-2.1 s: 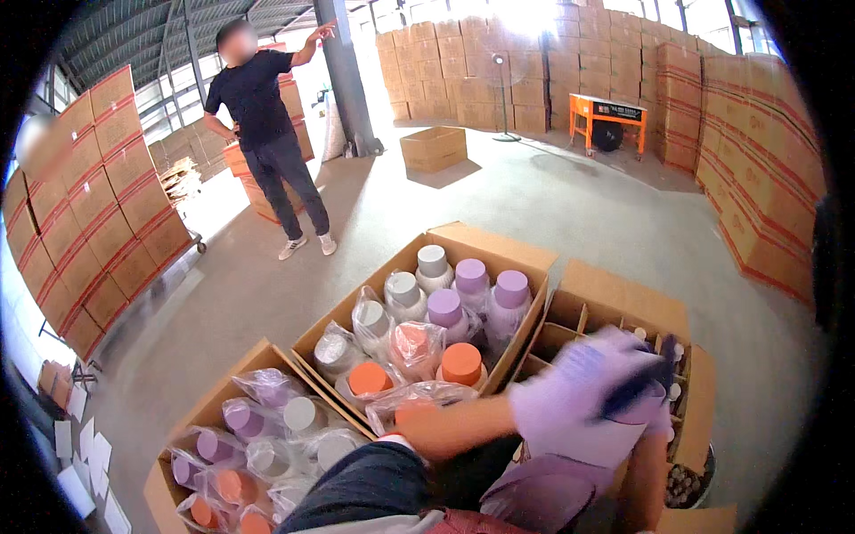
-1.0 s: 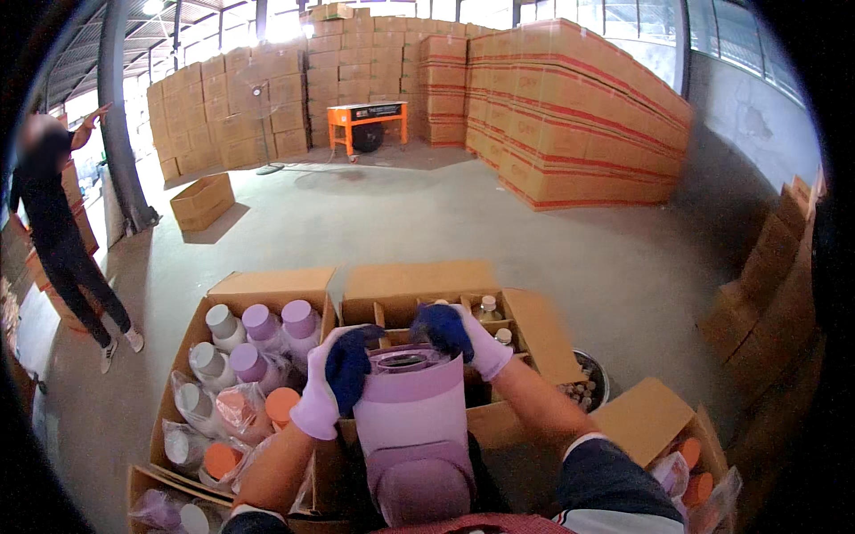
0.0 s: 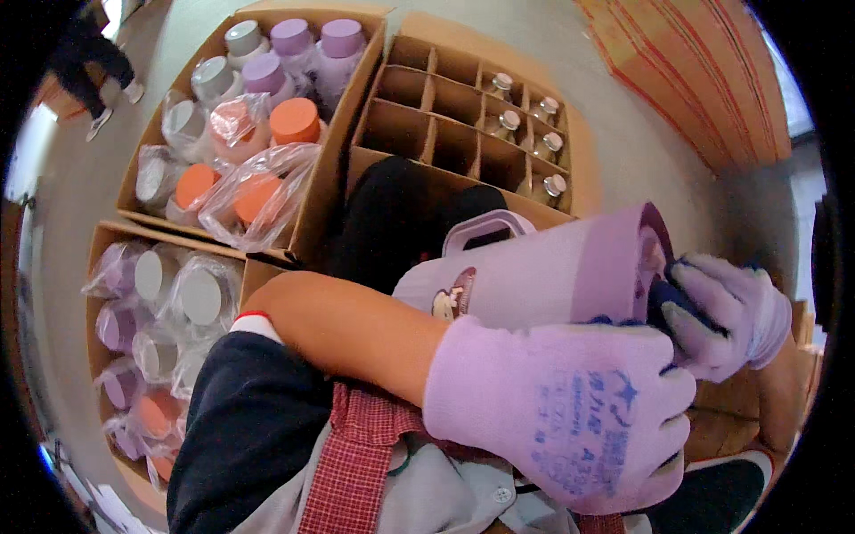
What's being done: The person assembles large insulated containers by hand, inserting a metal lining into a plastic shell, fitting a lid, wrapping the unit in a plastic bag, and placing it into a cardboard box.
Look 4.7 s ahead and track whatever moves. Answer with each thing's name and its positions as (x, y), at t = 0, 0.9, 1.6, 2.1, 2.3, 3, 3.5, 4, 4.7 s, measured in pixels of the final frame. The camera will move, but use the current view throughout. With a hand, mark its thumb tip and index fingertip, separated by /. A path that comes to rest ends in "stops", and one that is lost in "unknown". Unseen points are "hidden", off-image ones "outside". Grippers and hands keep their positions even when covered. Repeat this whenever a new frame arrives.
purple thermos shell: (534, 280) (409, 209) (369, 132) (315, 8) (320, 17) (322, 69) (322, 80) (323, 83) hidden
purple thermos shell: (269, 80) (269, 80) (269, 80) (269, 80) (269, 80) (269, 80) (269, 80) (263, 71) (463, 26)
clear plastic bag: (277, 93) (277, 93) (277, 93) (277, 93) (277, 93) hidden hidden (264, 109) (458, 11)
left hand: (630, 458)/(643, 433) (284, 62)/(320, 48) (271, 31)/(280, 13) outside outside (330, 51)/(351, 35) (298, 83)/(298, 83) (293, 76)/(290, 77) outside
right hand: (657, 341)/(662, 318) (535, 307)/(520, 296) (431, 172)/(414, 167) (320, 54)/(314, 68) (318, 43)/(311, 51) (286, 114)/(291, 108) (314, 73)/(313, 52) (317, 91)/(323, 67) (618, 149)/(638, 105)

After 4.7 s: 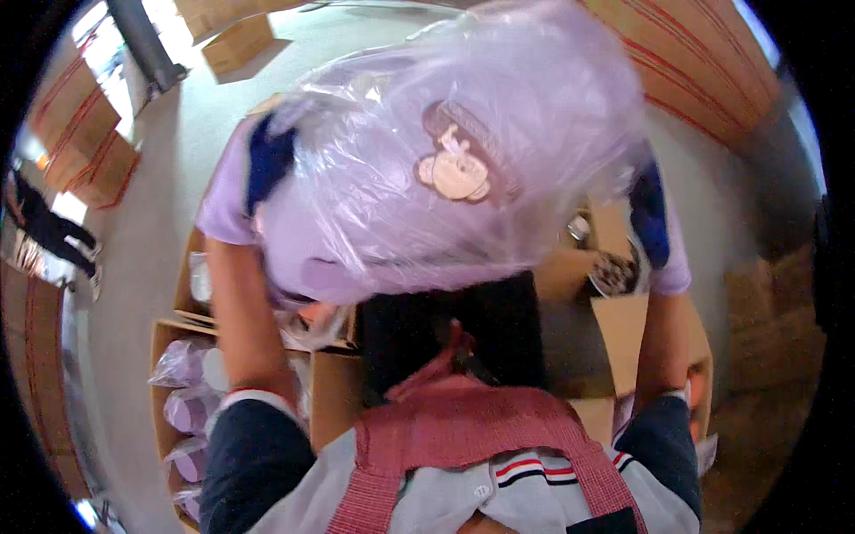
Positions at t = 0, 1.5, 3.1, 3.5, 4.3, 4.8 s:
purple thermos shell: (441, 180) (490, 247) (485, 268) stops
round purple base cap: hidden (485, 148) (431, 133) (403, 192) (405, 208) (405, 208)
shiny silver thermos liner: (513, 178) (513, 178) (509, 166) (521, 169) (513, 139) (492, 201)
clear plastic bag: (434, 154) hidden hidden hidden (406, 335) (406, 335)
left hand: (289, 124)/(306, 115) (462, 142)/(477, 122) (414, 101)/(420, 90) (450, 193)/(444, 174) (486, 62)/(500, 38) (452, 151)/(467, 133)
right hand: (613, 196)/(623, 145) (547, 127)/(505, 136) (504, 152)/(510, 143) (533, 153)/(524, 136) (458, 144)/(449, 108) (505, 171)/(485, 170)

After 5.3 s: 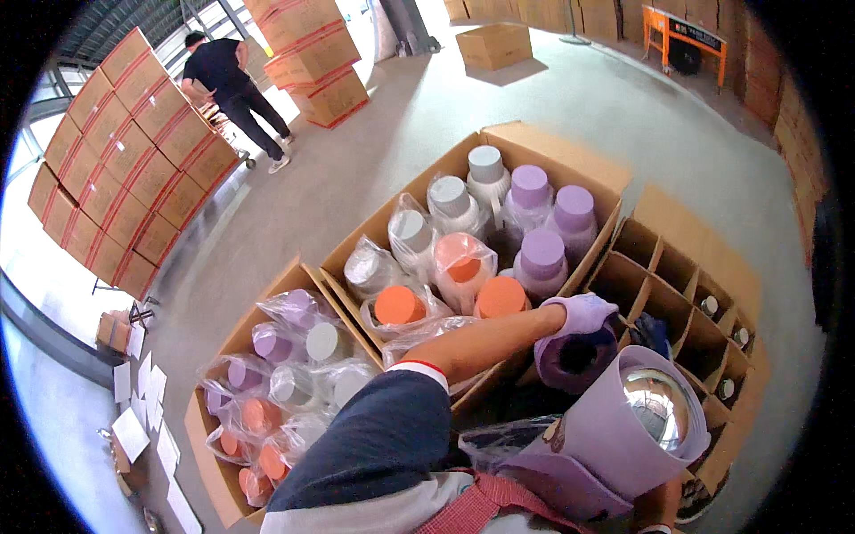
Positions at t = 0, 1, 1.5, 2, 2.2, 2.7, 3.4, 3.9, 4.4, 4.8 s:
purple thermos shell: (608, 441) (608, 441) (608, 441) (608, 441) (608, 441) (604, 459) (565, 503) (590, 485) (602, 476) (601, 462)
round purple base cap: (576, 355) hidden hidden (698, 270) (715, 304) (693, 413) (683, 447) (665, 401) (670, 407) (661, 394)
shiny silver thermos liner: (656, 405) (656, 405) (656, 405) (667, 415) (677, 420) hidden hidden hidden hidden hidden
right hand: (661, 338)/(653, 331) (804, 317)/(813, 272) (789, 339)/(788, 304) (664, 431)/(658, 393) (750, 385)/(732, 362) (703, 389)/(703, 373) (736, 425)/(723, 430) (698, 435)/(711, 409) (721, 428)/(708, 426) (733, 404)/(709, 419)

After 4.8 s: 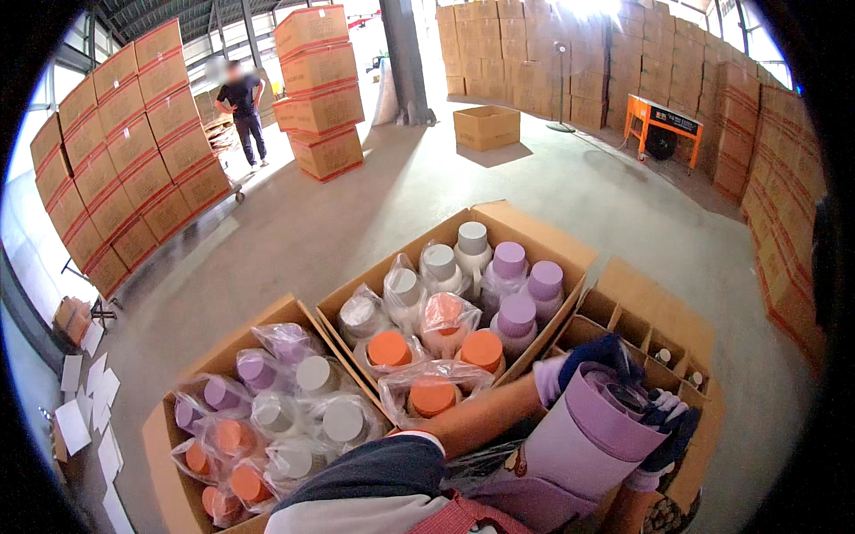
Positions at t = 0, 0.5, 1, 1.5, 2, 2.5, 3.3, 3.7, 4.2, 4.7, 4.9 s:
purple thermos shell: (577, 451) (578, 453) (581, 468) (567, 471) (574, 475) (568, 475) (586, 447) (586, 468) (576, 483) (558, 472) (563, 502)
round purple base cap: (617, 406) (624, 400) (647, 408) (632, 411) (639, 415) (621, 416) (634, 389) (638, 415) (628, 411) (617, 407) (632, 419)
left hand: (611, 346)/(617, 379) (598, 336)/(609, 351) (628, 395)/(652, 361) (617, 392)/(625, 393) (608, 333)/(621, 335) (592, 351)/(603, 383) (601, 354)/(626, 350) (621, 406)/(650, 388) (663, 399)/(692, 390) (609, 361)/(625, 337) (657, 420)/(683, 406)
right hand: (683, 411)/(664, 427) (688, 399)/(674, 399) (690, 398)/(667, 396) (701, 396)/(662, 392) (706, 418)/(691, 405) (686, 403)/(657, 417) (703, 383)/(678, 372) (713, 398)/(681, 392) (704, 360)/(686, 369) (690, 393)/(658, 417) (719, 372)/(693, 407)

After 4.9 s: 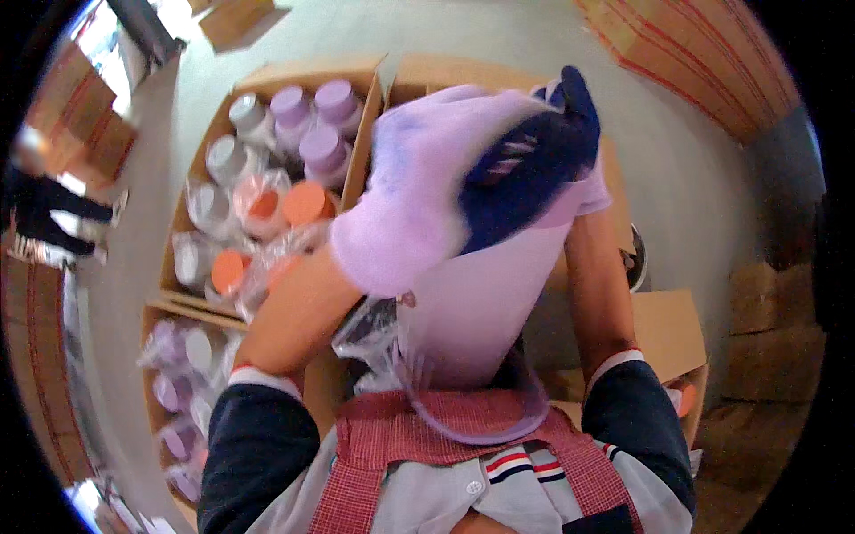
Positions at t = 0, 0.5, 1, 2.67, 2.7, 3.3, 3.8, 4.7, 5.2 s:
purple thermos shell: (474, 300) (506, 282) (496, 268) (402, 238) (388, 224) (224, 86) (248, 116) (257, 165) (265, 152)
round purple base cap: (484, 162) (554, 177) (544, 174) hidden hidden hidden hidden hidden hidden
clear plastic bag: (367, 340) (375, 308) (327, 104) (366, 237) (350, 222) (222, 71) (254, 107) (251, 164) (264, 153)
left hand: (515, 143)/(540, 108) (337, 242)/(351, 231) outside (420, 410)/(443, 396) (413, 399)/(436, 384) (175, 68)/(165, 25) (215, 88)/(212, 59) (267, 103)/(264, 95) (298, 158)/(297, 154)
right hand: (574, 72)/(562, 118) (566, 154)/(559, 160) (550, 107)/(568, 116) (396, 246)/(404, 209) (392, 235)/(399, 198) (263, 134)/(259, 119) (267, 170)/(264, 171) (270, 186)/(259, 176) (284, 190)/(278, 184)

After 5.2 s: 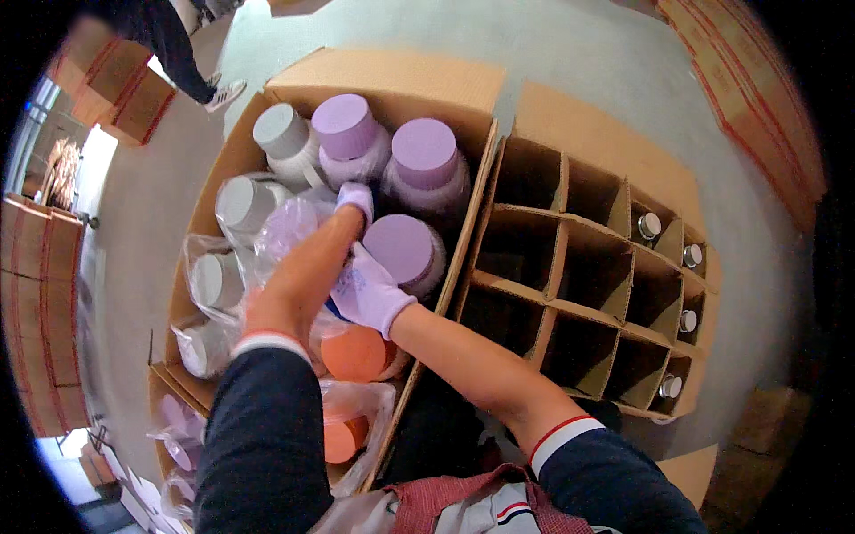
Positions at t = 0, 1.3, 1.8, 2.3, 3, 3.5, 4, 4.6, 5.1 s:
purple thermos shell: (350, 140) (539, 521) outside outside stops
round purple base cap: hidden (642, 384) (534, 417) (582, 423) (582, 423) (582, 395) (547, 323) (547, 323) hidden
shiny silver thermos liner: (667, 387) (667, 387) (667, 387) (667, 387) (667, 387) (667, 387) (658, 383) hidden outside
clear plastic bag: (353, 163) (732, 340) (419, 487) stops
right hand: (334, 287)/(327, 268) (754, 444)/(723, 441) (632, 495)/(617, 466) (763, 419)/(747, 359) (751, 452)/(758, 385) (711, 407)/(709, 353) (665, 370)/(669, 353) unknown

